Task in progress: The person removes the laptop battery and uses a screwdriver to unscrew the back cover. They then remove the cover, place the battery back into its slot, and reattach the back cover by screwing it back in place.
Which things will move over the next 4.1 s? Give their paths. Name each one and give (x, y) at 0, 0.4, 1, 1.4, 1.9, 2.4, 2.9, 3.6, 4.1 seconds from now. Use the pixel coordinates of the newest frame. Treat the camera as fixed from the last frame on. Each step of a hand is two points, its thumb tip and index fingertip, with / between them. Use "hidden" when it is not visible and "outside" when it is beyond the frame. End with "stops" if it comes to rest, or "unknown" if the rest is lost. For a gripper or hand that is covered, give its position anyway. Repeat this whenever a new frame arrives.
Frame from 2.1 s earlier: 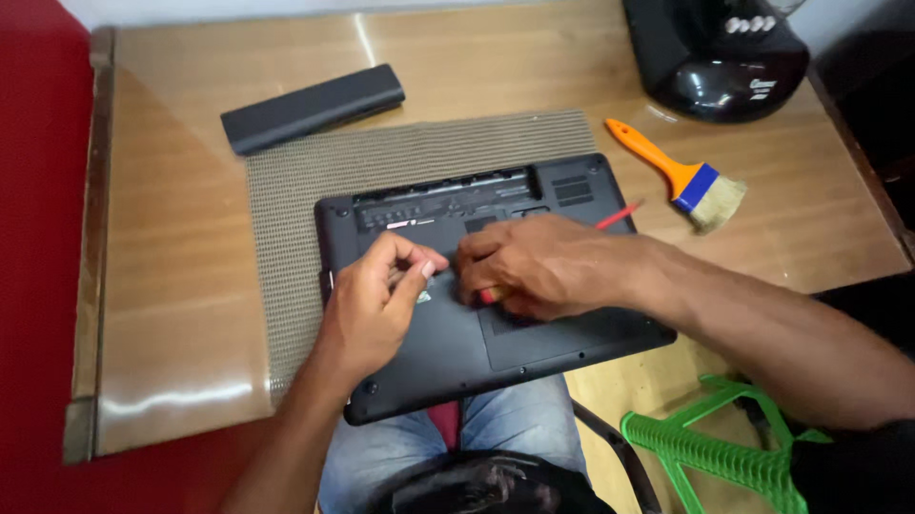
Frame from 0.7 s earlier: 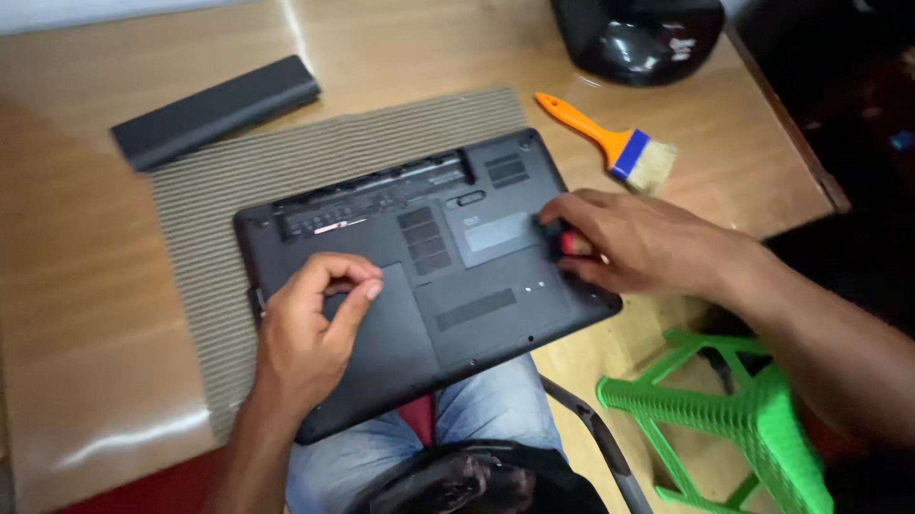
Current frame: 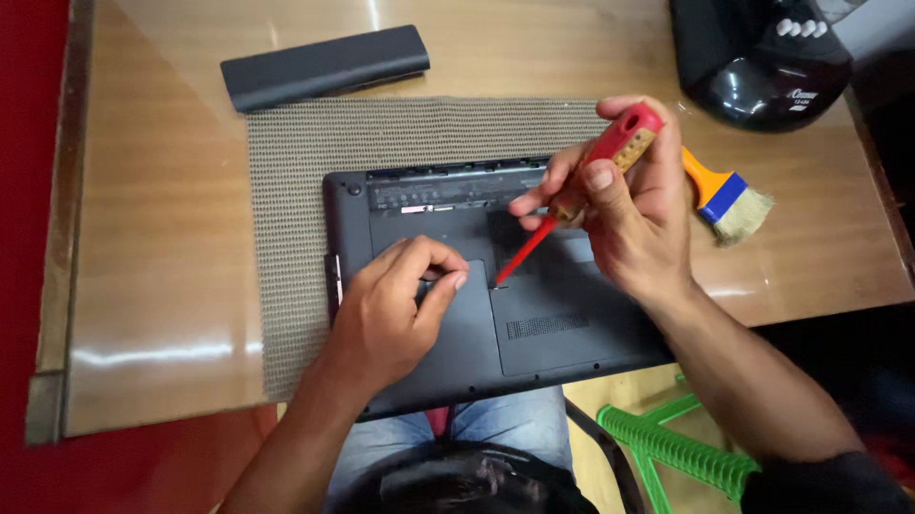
red screwdriver: (583, 193) (527, 202) (417, 203) (422, 183) (599, 65) (614, 69) (607, 79) (603, 84) (606, 87)
black laptop cover panel: (562, 317) (562, 317) (562, 322) (569, 327) (668, 264) (683, 276) stops
left hand: (454, 274)/(456, 275) (454, 276)/(454, 276) (455, 267)/(451, 265) (458, 273)/(457, 273) (463, 272)/(456, 284) (517, 298)/(513, 292) (514, 299)/(518, 301) (516, 300)/(517, 296) (508, 289)/(502, 297)
right hand: (596, 165)/(601, 119) (490, 259)/(491, 169) (467, 269)/(480, 280) (480, 246)/(487, 247) (634, 116)/(625, 154) (648, 123)/(640, 163) (644, 129)/(637, 171) stops

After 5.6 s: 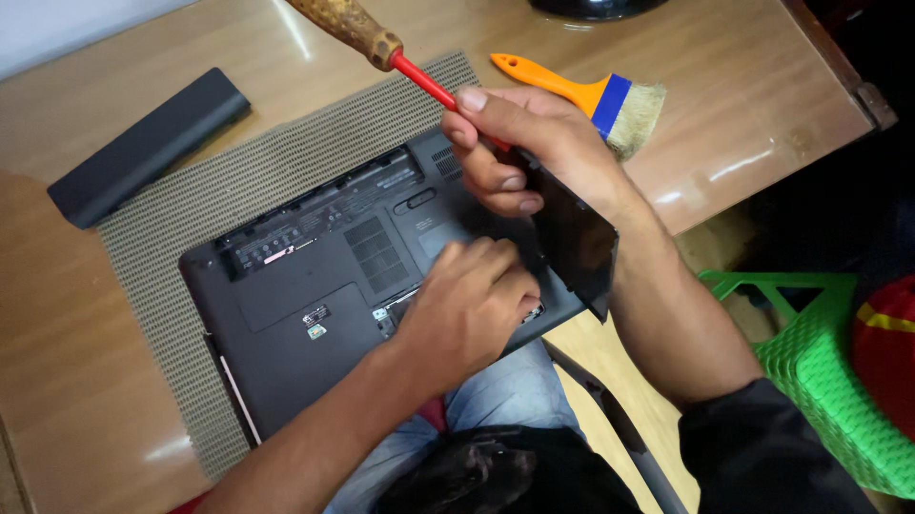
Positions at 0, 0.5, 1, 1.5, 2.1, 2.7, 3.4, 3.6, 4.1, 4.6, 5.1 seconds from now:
red screwdriver: (390, 56) (396, 57) (396, 60) (329, 98) (409, 115) (404, 158) (395, 193) (415, 167) (484, 194) (532, 162) (542, 157)
black laptop cover panel: (575, 240) (584, 252) (580, 247) (486, 294) (443, 304) (451, 323) (449, 315) (448, 313) (470, 304) stops
left hand: (534, 296)/(521, 307) (509, 314)/(523, 307) (497, 313)/(511, 309) (391, 301)/(411, 281) (397, 340)/(357, 260) (416, 356)/(388, 316) (463, 395)/(397, 299) (463, 388)/(401, 298) (531, 347)/(471, 249) (541, 341)/(506, 237) (543, 338)/(520, 268)
right hand: (457, 92)/(469, 144) (466, 96)/(475, 150) (464, 100)/(473, 151) (391, 154)/(403, 195) (458, 163)/(462, 198) (460, 203)/(463, 225) (449, 223)/(467, 232) (469, 211)/(474, 217) (537, 234)/(513, 239) (569, 213)/(553, 239) (575, 213)/(556, 232)

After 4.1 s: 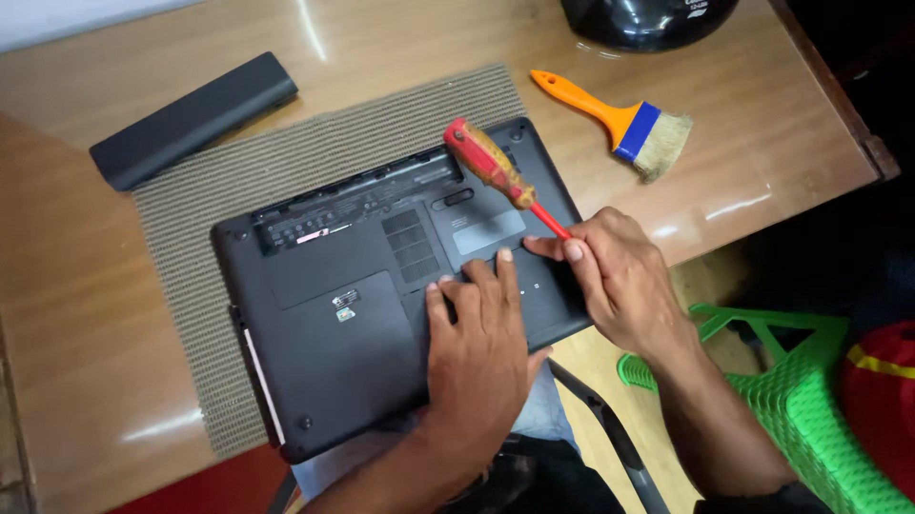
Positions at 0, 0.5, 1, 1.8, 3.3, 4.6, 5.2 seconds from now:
black laptop: (407, 283) (407, 283) (407, 283) (414, 279) (408, 217) (177, 185) (440, 253)
red screwdriver: (525, 198) (571, 173) (580, 170) (575, 163) (580, 123) hidden hidden
black laptop cover panel: (493, 304) (498, 301) (502, 299) (202, 377) stops
left hand: (547, 352)/(502, 251) (558, 347)/(538, 242) (562, 343)/(549, 273) (505, 344)/(509, 295) (422, 304)/(475, 202) unknown
right hand: (574, 240)/(546, 244) (603, 225)/(583, 248) (607, 225)/(585, 242) (608, 218)/(587, 241) (616, 171)/(595, 190) (581, 188)/(588, 198) (515, 215)/(475, 171)

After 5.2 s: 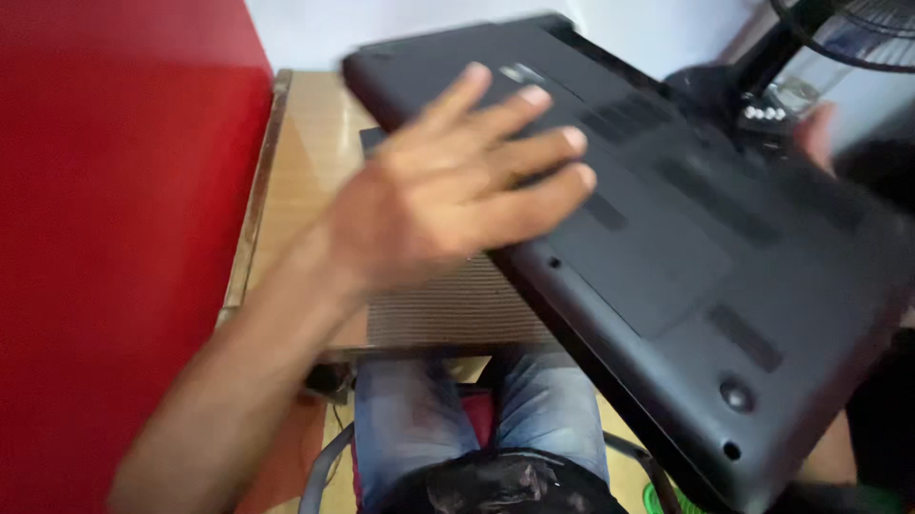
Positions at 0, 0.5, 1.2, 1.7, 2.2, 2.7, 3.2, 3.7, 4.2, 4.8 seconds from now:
black laptop: (629, 214) (521, 268) (479, 290) stops
black laptop battery: (429, 132) (429, 132) (429, 132) (429, 132) (425, 117) (569, 233) (588, 322) (577, 313) (567, 303) (566, 278)
left hand: (551, 191)/(577, 181) (444, 166)/(518, 164) (438, 192)/(479, 186) (438, 160)/(475, 152) (412, 143)/(411, 108) (566, 256)/(537, 220) (548, 235)/(554, 200) (541, 238)/(545, 207) stops
right hand: (722, 165)/(686, 157) (598, 341)/(590, 317) (518, 334)/(517, 313) (522, 338)/(558, 368) (554, 331)/(586, 374) (584, 322)/(588, 267) (607, 323)/(606, 337) (589, 307)/(590, 327) (578, 305)/(580, 324) (570, 324)/(579, 271)

